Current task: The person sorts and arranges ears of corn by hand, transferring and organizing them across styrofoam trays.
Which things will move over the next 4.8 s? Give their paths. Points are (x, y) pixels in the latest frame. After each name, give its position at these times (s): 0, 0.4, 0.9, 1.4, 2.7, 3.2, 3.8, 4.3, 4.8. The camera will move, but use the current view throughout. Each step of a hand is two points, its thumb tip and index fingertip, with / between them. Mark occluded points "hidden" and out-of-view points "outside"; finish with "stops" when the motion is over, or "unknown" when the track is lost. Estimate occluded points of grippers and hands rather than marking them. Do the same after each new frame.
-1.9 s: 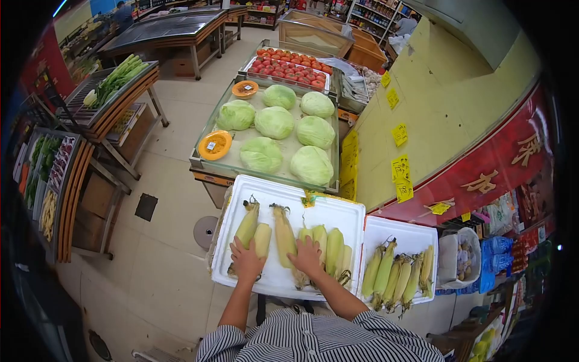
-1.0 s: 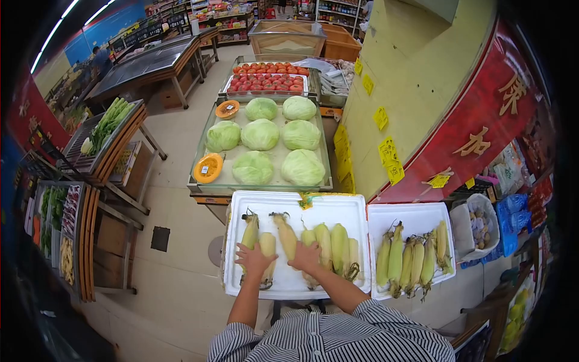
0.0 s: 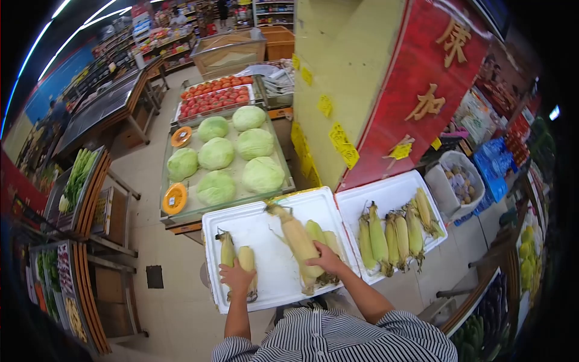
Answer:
pair of corn ears, green and pale: (237, 262) (233, 264) (314, 245) (376, 236) (370, 234) stops
long yellowish corn ear: (299, 241) (407, 223) (412, 216) (397, 214) (398, 221) stops
bunch of green-husked corn ears: (318, 239) (318, 239) (318, 239) (318, 239) (318, 239) (318, 239) (318, 239) (305, 251) (333, 238)
left hand: (255, 272)/(234, 260) (240, 267)/(228, 261) (318, 258)/(308, 247) (383, 236)/(370, 230) (322, 234)/(306, 224) (289, 258)/(267, 252) (243, 274)/(224, 270) (254, 274)/(238, 269) (307, 259)/(296, 247)
right hand: (306, 263)/(307, 245) (408, 241)/(406, 230) (416, 226)/(416, 219) (405, 229)/(405, 220) (402, 233)/(409, 221) (330, 236)/(334, 220) (296, 250)/(303, 228) (285, 246)/(300, 231) (332, 222)/(340, 212)

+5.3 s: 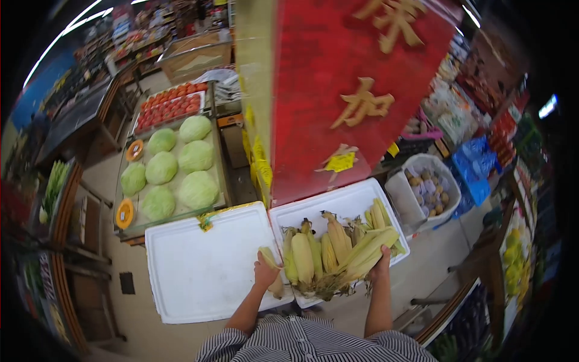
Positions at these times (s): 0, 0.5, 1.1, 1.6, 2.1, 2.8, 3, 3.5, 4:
bunch of green-husked corn ears: (364, 255) (370, 248) (354, 245) (354, 249) (355, 251) stops
short pale corn ear: (271, 271) (267, 270) (308, 255) (323, 249) stops
left hand: (281, 266)/(258, 251) (274, 262)/(258, 252) (320, 251)/(305, 233) (331, 252)/(319, 239) (330, 266)/(324, 251) (296, 289)/(288, 271) (296, 287)/(289, 269) (308, 275)/(295, 261) (312, 268)/(298, 254)
right hand: (382, 247)/(373, 237) (380, 232)/(379, 226) (360, 228)/(363, 226) (357, 242)/(368, 236) (356, 250)/(368, 237) (372, 261)/(380, 257) (371, 263)/(382, 261) (373, 265)/(383, 264) (376, 267)/(384, 264)

